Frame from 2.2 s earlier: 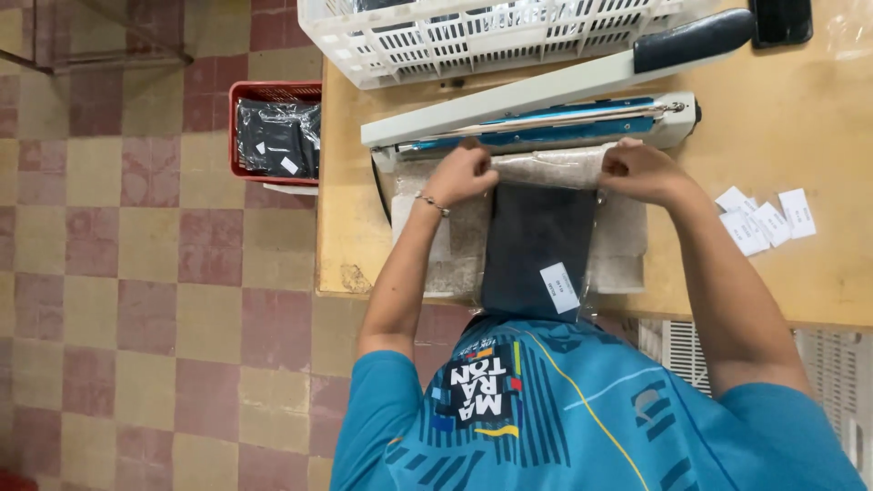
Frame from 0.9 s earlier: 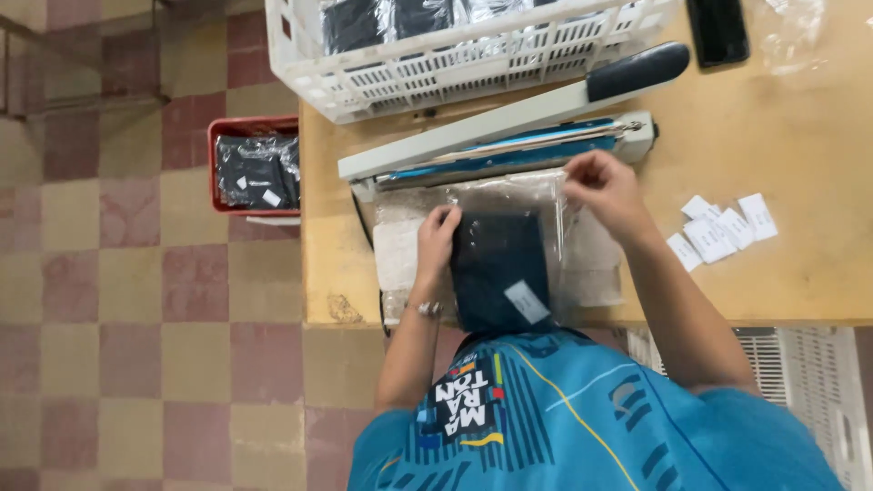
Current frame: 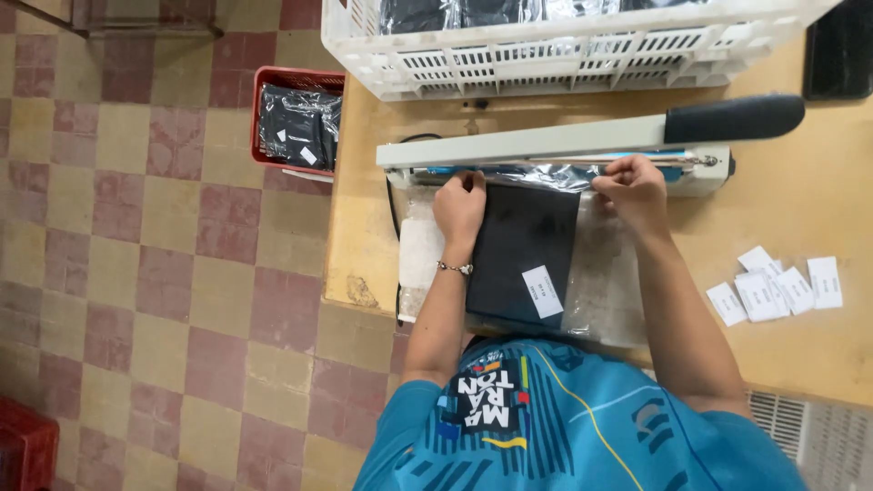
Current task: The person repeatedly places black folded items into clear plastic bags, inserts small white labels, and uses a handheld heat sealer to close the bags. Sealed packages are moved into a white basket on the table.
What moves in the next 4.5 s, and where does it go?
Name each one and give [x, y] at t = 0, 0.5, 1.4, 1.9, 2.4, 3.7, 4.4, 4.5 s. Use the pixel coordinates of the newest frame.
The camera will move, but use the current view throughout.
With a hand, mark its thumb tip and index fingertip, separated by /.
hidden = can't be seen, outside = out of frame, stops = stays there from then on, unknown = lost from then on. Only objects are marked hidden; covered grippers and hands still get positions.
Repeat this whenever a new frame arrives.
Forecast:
heat sealer arm with black handle: [589, 138] [589, 138] [589, 138] [589, 138] [589, 138] [555, 159] stops
left hand: [478, 175]/[477, 180] [477, 167]/[468, 176] [582, 241]/[574, 181] [579, 242]/[573, 184] [576, 246]/[576, 193] [573, 241]/[572, 193] [477, 225]/[473, 230] [476, 222]/[474, 228]
right hand: [594, 182]/[607, 172] [598, 169]/[610, 173] [602, 162]/[613, 174] [606, 167]/[617, 182] [607, 164]/[621, 175] [561, 136]/[592, 138] [557, 147]/[592, 141] [557, 147]/[591, 140]

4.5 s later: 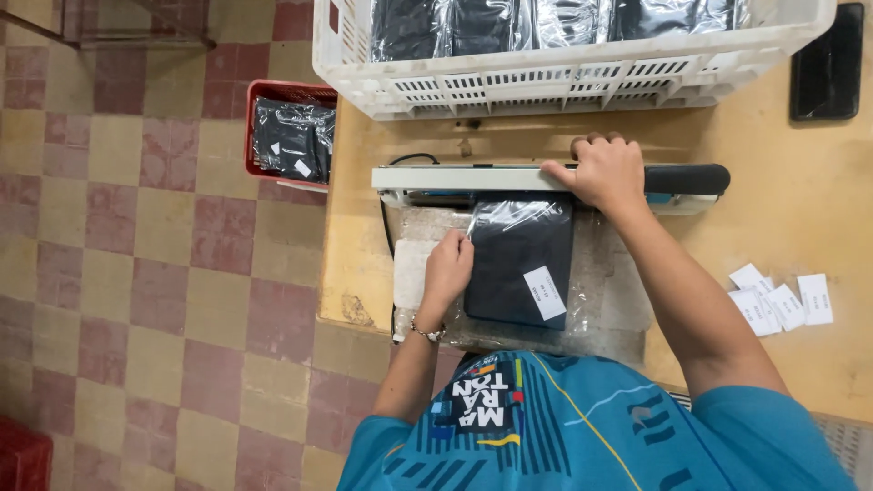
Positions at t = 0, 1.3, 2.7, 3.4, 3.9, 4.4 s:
black folded item in clear bag with white label: [520, 262] [531, 261] [522, 263] [523, 265] [533, 282] [604, 349]
heat sealer arm with black handle: [550, 177] [549, 183] [551, 184] [550, 179] [572, 172] [572, 172]
left hand: [468, 242]/[467, 248] [517, 241]/[503, 235] [506, 244]/[490, 234] [509, 252]/[490, 241] [508, 302]/[493, 279] [558, 300]/[560, 306]
right hand: [547, 167]/[581, 160] [545, 171]/[582, 166] [547, 170]/[582, 165] [548, 161]/[578, 157] [572, 284]/[594, 245] [631, 344]/[637, 325]

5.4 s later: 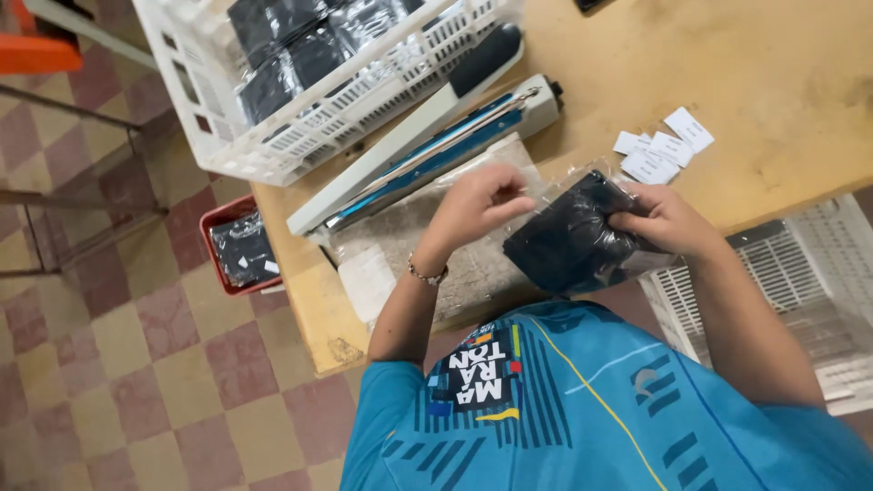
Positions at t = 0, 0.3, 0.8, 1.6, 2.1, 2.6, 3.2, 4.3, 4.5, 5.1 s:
black folded item in clear bag with white label: [584, 236] [610, 222] [462, 241] [447, 228] [444, 216] [448, 215] [450, 214] [441, 212] stops
left hand: [538, 204]/[521, 191] [530, 192]/[526, 185] [396, 201]/[403, 201] [370, 195]/[362, 199] [367, 185]/[363, 197] [473, 191]/[438, 157] [451, 191]/[402, 167] [469, 174]/[447, 150] stops
right hand: [606, 223]/[596, 209] [634, 212]/[627, 190] [471, 187]/[477, 180] [460, 140]/[464, 141] [463, 128]/[471, 131] [475, 130]/[494, 142] [482, 128]/[496, 139] [420, 121]/[445, 113] [423, 124]/[450, 115] [426, 131]/[452, 116]

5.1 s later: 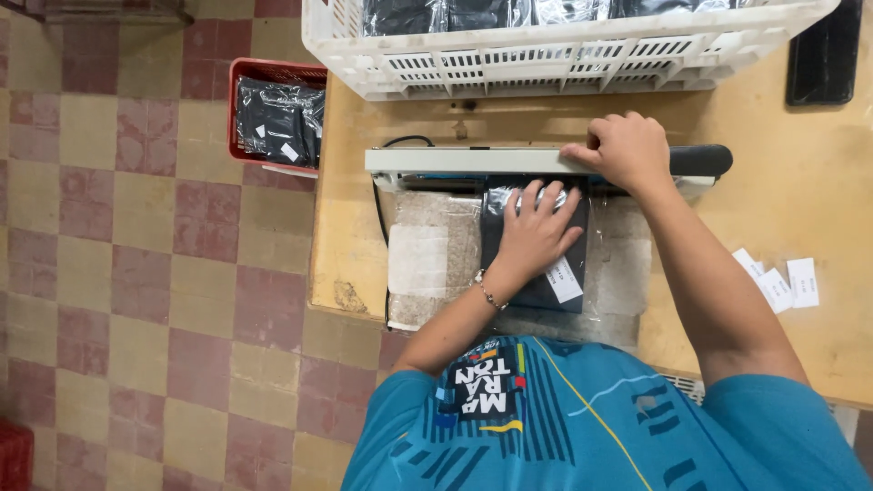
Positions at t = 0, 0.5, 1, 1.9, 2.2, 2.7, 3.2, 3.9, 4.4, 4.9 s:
left hand: [581, 228]/[576, 192] [486, 239]/[480, 241] [508, 231]/[486, 224] [510, 226]/[503, 221] [509, 227]/[500, 220] [505, 223]/[497, 221] [502, 223]/[493, 224] [513, 225]/[500, 223] [506, 223]/[495, 219] [521, 231]/[506, 224]
right hand: [563, 150]/[597, 148] [559, 155]/[598, 148] [556, 155]/[597, 149] [547, 156]/[582, 140] [546, 154]/[582, 139] [554, 156]/[591, 150] stops

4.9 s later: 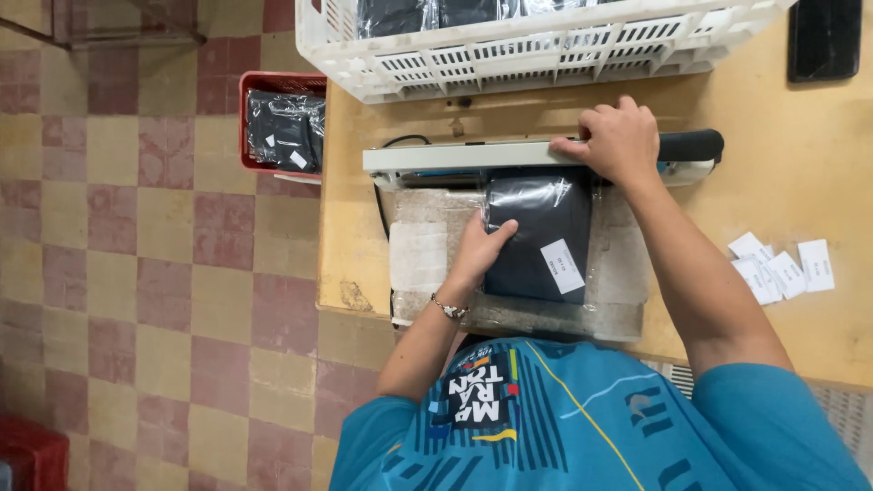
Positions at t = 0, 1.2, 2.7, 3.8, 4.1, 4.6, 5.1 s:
black folded item in clear bag with white label: [537, 237] [540, 232] [550, 277] [557, 269] [532, 272] [528, 249] [533, 235]
heat sealer arm with black handle: [543, 153] [566, 137] [581, 129] stops
left hand: [520, 221]/[506, 215] [517, 232]/[503, 214] [504, 230]/[491, 219] [474, 275]/[468, 278] [466, 210]/[456, 208] [466, 175]/[455, 188] [577, 236]/[560, 184]
right hand: [552, 144]/[588, 137] [556, 121]/[575, 118] [500, 204]/[496, 194] [501, 206]/[513, 171] [555, 188]/[558, 187] [585, 165]/[588, 168] [594, 152]/[606, 172]

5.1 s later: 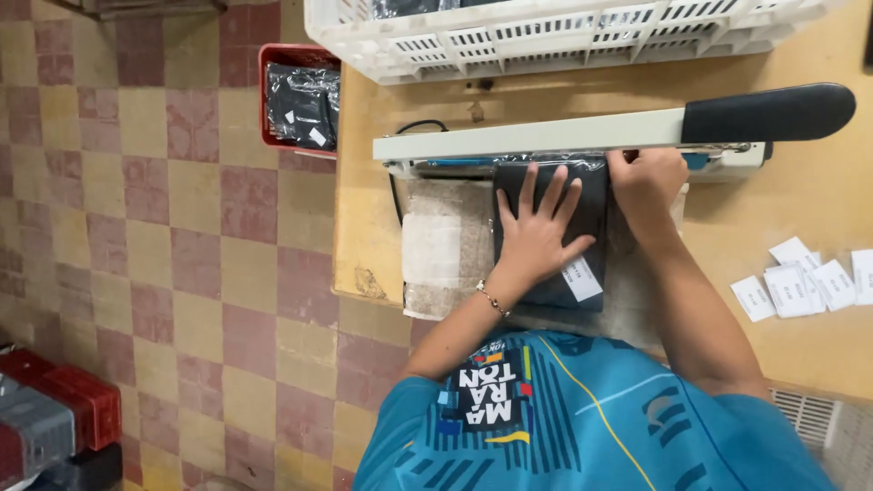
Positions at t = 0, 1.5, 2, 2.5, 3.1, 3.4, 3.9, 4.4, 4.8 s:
black folded item in clear bag with white label: [550, 235] [556, 234] [533, 228] [524, 232] [508, 240] [530, 240] [537, 237] [551, 226] [533, 228]
heat sealer arm with black handle: [611, 131] [572, 146] [580, 144] [583, 143] [584, 150] [568, 149] [576, 146] [588, 140] [598, 143]
left hand: [595, 240]/[580, 184] [587, 234]/[590, 185] [499, 220]/[483, 218] [487, 203]/[483, 212] [473, 209]/[473, 214] [515, 205]/[504, 212] [517, 191]/[518, 195] [535, 189]/[530, 190] [508, 196]/[503, 199]
right hand: [622, 145]/[634, 167] [587, 141]/[634, 130] [588, 135]/[628, 110] [579, 136]/[614, 111] [577, 138]/[603, 114] [561, 137]/[586, 116] [570, 135]/[594, 116] [581, 134]/[615, 107] [595, 135]/[639, 109]

